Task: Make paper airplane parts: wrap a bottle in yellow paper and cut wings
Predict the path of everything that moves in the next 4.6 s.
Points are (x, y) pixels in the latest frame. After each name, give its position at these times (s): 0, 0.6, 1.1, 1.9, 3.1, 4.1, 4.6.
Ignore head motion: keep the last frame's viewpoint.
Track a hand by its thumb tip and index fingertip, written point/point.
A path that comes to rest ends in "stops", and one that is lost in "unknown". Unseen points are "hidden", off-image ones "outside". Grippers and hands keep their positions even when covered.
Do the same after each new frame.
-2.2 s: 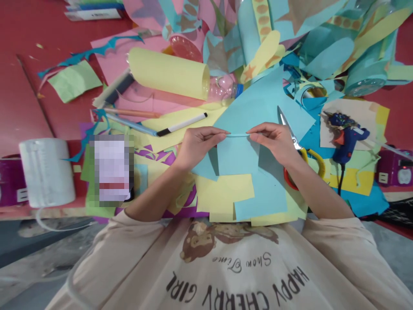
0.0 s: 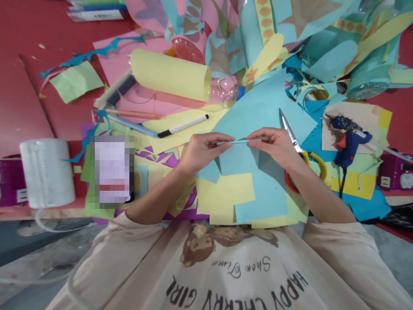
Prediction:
left hand: (233, 145)/(233, 141) (238, 149)/(234, 149) (236, 148)/(232, 151) (234, 144)/(229, 144) (231, 140)/(229, 141) (234, 143)/(234, 141) (232, 145)/(234, 142)
right hand: (247, 144)/(246, 140) (241, 150)/(242, 152) (239, 151)/(240, 154) (244, 144)/(244, 149) (246, 141)/(245, 148) (246, 146)/(240, 140) (244, 148)/(240, 141)

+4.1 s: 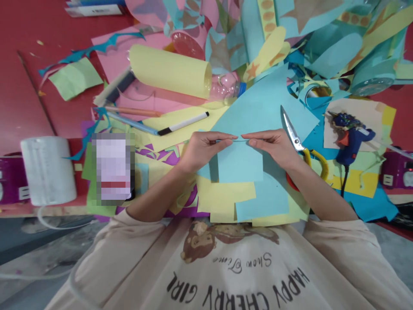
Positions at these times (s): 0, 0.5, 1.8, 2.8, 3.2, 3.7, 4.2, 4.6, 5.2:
left hand: (234, 141)/(235, 139) (233, 142)/(235, 140) (240, 147)/(237, 147) (237, 145)/(234, 142) (240, 148)/(236, 142) (235, 143)/(235, 143) (238, 143)/(233, 139) (238, 144)/(235, 139) (235, 141)/(236, 143)
right hand: (247, 144)/(241, 138) (245, 146)/(241, 139) (242, 146)/(241, 148) (244, 146)/(241, 146) (242, 146)/(240, 149) (242, 147)/(240, 146) stops

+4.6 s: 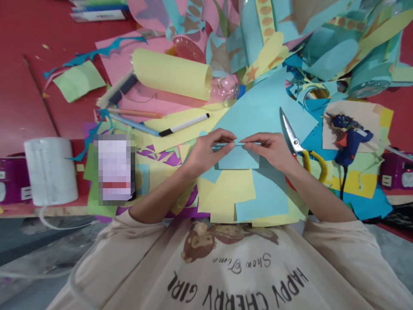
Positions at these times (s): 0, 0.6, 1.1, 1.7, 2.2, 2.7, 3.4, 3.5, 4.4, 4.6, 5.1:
small light blue paper piece (rolled into a thin tube): (239, 154) (239, 153) (238, 152) (238, 152) (237, 151) (236, 148) (249, 151) (249, 152) (249, 152) (248, 153) (245, 150)
left hand: (238, 145)/(235, 141) (235, 142)/(236, 144) (236, 145)/(237, 146) (237, 145)/(234, 142) (238, 145)/(232, 139) (235, 146)/(232, 138) (247, 174)/(249, 146) (246, 182)/(252, 135) (247, 177)/(248, 130) (247, 183)/(250, 130) (245, 173)/(243, 126)
right hand: (244, 146)/(240, 144) (245, 146)/(241, 144) (244, 145)/(241, 144) (244, 145)/(242, 145) (242, 148)/(242, 145) (242, 144)/(243, 146) (243, 145)/(249, 147) (242, 147)/(249, 149) (235, 154)/(249, 157) (237, 154)/(248, 159) (235, 153)/(251, 161)

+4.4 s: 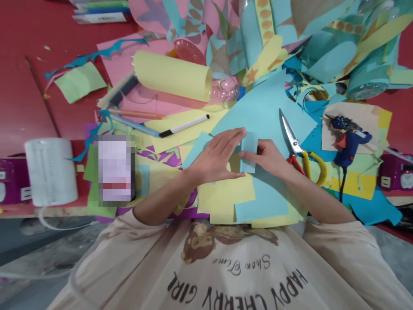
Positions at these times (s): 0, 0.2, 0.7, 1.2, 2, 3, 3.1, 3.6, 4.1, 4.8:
small light blue paper piece (rolled into a thin tube): (248, 152) (248, 154) (245, 151) (244, 151) (240, 151) (235, 150) (235, 150) (235, 150) (231, 149) (231, 148)
dark blue hot glue gun: (350, 138) (350, 138) (350, 138) (350, 138) (350, 138) (350, 138) (350, 138) (364, 136) (385, 134) (279, 137)
left hand: (247, 178)/(248, 131) (246, 184)/(250, 131) (244, 174)/(243, 127) (239, 148)/(240, 142) (244, 152)/(231, 151) (237, 146)/(229, 148) (237, 146)/(230, 148) (237, 147)/(230, 148) (233, 144)/(226, 145) (231, 144)/(226, 144)
right hand: (235, 155)/(249, 158) (237, 154)/(247, 160) (235, 154)/(251, 162) (236, 156)/(245, 161) (232, 159)/(251, 162) (345, 144)/(355, 152) (341, 148)/(355, 157) (347, 152)/(373, 148) (360, 151)/(370, 144) (270, 145)/(267, 144)

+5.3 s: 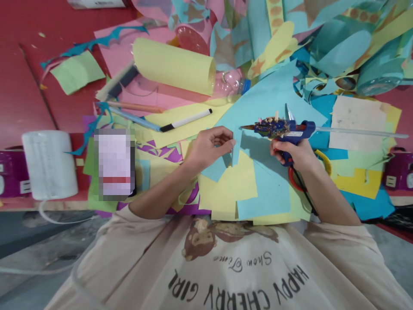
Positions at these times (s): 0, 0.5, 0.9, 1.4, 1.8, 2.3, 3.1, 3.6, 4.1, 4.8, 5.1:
small light blue paper piece (rolled into a thin tube): (236, 146) (237, 146) (236, 146) (235, 143) (233, 140) (231, 137) (227, 131) (223, 128) (221, 125) (220, 126) (226, 130)
dark blue hot glue gun: (286, 133) (285, 133) (283, 135) (281, 136) (279, 138) (278, 140) (276, 141) (274, 142) (273, 143) (350, 128) (355, 134)
left hand: (236, 144)/(232, 144) (238, 145)/(232, 144) (236, 143)/(231, 144) (238, 140)/(229, 140) (235, 136)/(227, 138) (234, 133)/(225, 135) (229, 127)/(221, 130) (225, 124)/(217, 127) (222, 121)/(215, 124) (222, 123)/(216, 125) (226, 127)/(218, 129)
right hand: (271, 143)/(276, 149) (270, 145)/(275, 150) (269, 146)/(274, 151) (267, 148)/(272, 153) (265, 151)/(270, 153) (265, 152)/(269, 155) (263, 154)/(268, 156) (264, 156)/(268, 157) (262, 156)/(269, 158) (334, 141)/(345, 138) (348, 146)/(358, 155)

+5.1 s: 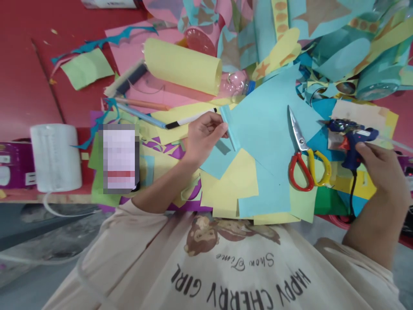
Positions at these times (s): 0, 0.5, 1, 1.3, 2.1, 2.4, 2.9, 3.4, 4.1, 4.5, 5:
small light blue paper piece (rolled into a thin tube): (230, 128) (240, 139) (243, 138) (243, 136) (244, 141) (244, 143) (244, 144) (247, 141) stops
left hand: (232, 125)/(223, 128) (242, 135)/(233, 137) (245, 138)/(236, 141) (246, 140)/(236, 139) (248, 144)/(234, 145) (246, 149)/(240, 125) (246, 149)/(239, 129) (246, 146)/(246, 142) (247, 146)/(249, 141) (245, 145)/(250, 140) (245, 147)/(246, 139)
right hand: (347, 148)/(357, 156) (263, 152)/(261, 141) (243, 151)/(250, 151) (249, 144)/(254, 144) (251, 146)/(253, 144) (250, 147)/(252, 146) (249, 147)/(252, 145) (254, 145)/(256, 144) (254, 144)/(255, 144) (254, 144)/(255, 145) (254, 142)/(254, 142)

